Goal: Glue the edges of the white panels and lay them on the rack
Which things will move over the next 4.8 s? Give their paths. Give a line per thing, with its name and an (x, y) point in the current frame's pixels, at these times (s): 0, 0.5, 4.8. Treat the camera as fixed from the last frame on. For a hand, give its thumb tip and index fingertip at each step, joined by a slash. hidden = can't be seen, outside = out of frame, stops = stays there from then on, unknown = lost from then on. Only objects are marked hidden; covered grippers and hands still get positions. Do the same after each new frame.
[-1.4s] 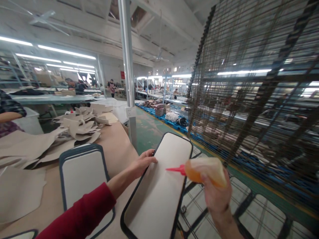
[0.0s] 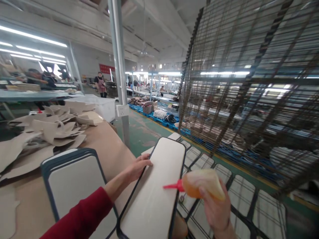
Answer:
glue squeeze bottle with red nozzle: (200, 184) (200, 173) hidden
white panel with dark border: (154, 189) (156, 192) (181, 144)
left hand: (153, 166)/(154, 159) (156, 169)/(158, 160) (175, 149)/(174, 149)
right hand: (200, 185)/(210, 173) (200, 175)/(212, 166) unknown

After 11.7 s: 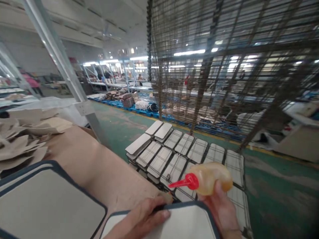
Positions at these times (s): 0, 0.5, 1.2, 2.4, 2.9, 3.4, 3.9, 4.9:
glue squeeze bottle with red nozzle: (209, 179) (272, 177) (242, 137) (217, 138) (220, 142) (223, 143) (235, 149) (235, 153)
white panel with dark border: (167, 227) (209, 231) (166, 160) (158, 167) (158, 170) (155, 168) (150, 164) (150, 173)
left hand: (169, 212)/(170, 216) (216, 219)/(206, 235) (185, 150)/(184, 153) (179, 156)/(180, 156) (177, 157)/(178, 156) (173, 154)/(172, 153) (169, 146)/(162, 148) (168, 146)/(160, 149)
right hand: (217, 178)/(203, 172) (277, 180)/(273, 164) (249, 137)/(240, 125) (223, 138)/(213, 126) (226, 142)/(217, 129) (229, 144)/(222, 130) (236, 149)/(235, 134) (235, 153)/(240, 141)

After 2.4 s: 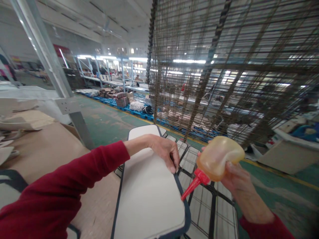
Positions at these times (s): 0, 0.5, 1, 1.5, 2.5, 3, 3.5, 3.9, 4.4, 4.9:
glue squeeze bottle with red nozzle: (218, 159) (222, 163) (227, 166) (238, 175) (237, 177) (239, 184) (239, 189) (239, 193) (247, 198) (261, 207)
white panel with dark border: (149, 187) (148, 191) (145, 189) (139, 183) (138, 194) (140, 191) (139, 191) (137, 189) (137, 183) (139, 180)
left hand: (175, 179)/(175, 176) (173, 180)/(174, 177) (168, 177)/(167, 173) (163, 165)/(155, 163) (162, 163)/(152, 163) (161, 161)/(152, 164) (160, 161)/(150, 163) (158, 161)/(148, 162) (158, 154)/(147, 157) (156, 151)/(149, 156)
right hand: (227, 161)/(214, 143) (230, 166)/(217, 147) (235, 170)/(224, 149) (241, 177)/(237, 155) (239, 180)/(242, 163) (240, 188)/(242, 168) (241, 196)/(241, 171) (243, 199)/(241, 173) (247, 205)/(250, 183) (252, 205)/(272, 205)

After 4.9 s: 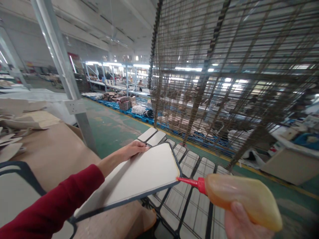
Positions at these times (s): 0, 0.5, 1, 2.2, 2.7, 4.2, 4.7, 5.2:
glue squeeze bottle with red nozzle: (239, 197) (242, 186) (237, 174) (196, 170) (192, 175) (204, 191) (203, 193) (209, 196)
white panel with dark border: (136, 176) (150, 185) (153, 187) (126, 187) (127, 187) (143, 172) (141, 170) (138, 161)
left hand: (152, 149)/(146, 154) (155, 155)/(153, 158) (156, 157)/(154, 161) (138, 150)/(135, 154) (138, 147)/(136, 150) (143, 140)/(145, 139) (139, 141)/(141, 140) (131, 141)/(133, 140)
right hand: (231, 195)/(250, 196) (235, 185)/(252, 182) (236, 173)/(241, 169) (192, 170)/(202, 165) (188, 175)/(199, 166) (199, 194)/(208, 178) (198, 197)/(205, 179) (198, 201)/(212, 188)

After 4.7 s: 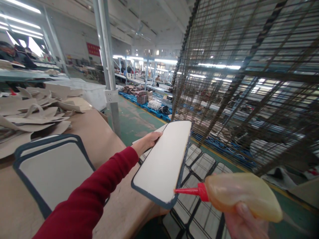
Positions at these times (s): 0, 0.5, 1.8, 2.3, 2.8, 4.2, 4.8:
glue squeeze bottle with red nozzle: (239, 196) (241, 200) hidden (241, 188) (204, 180) (273, 193) (271, 186)
white panel with dark border: (165, 161) (161, 152) (168, 151) (174, 152) (181, 152) (171, 171) (162, 171)
left hand: (165, 134)/(167, 134) (156, 133)/(158, 133) (154, 137)/(155, 136) unknown
right hand: (235, 198)/(240, 183) (228, 202)/(245, 194) unknown

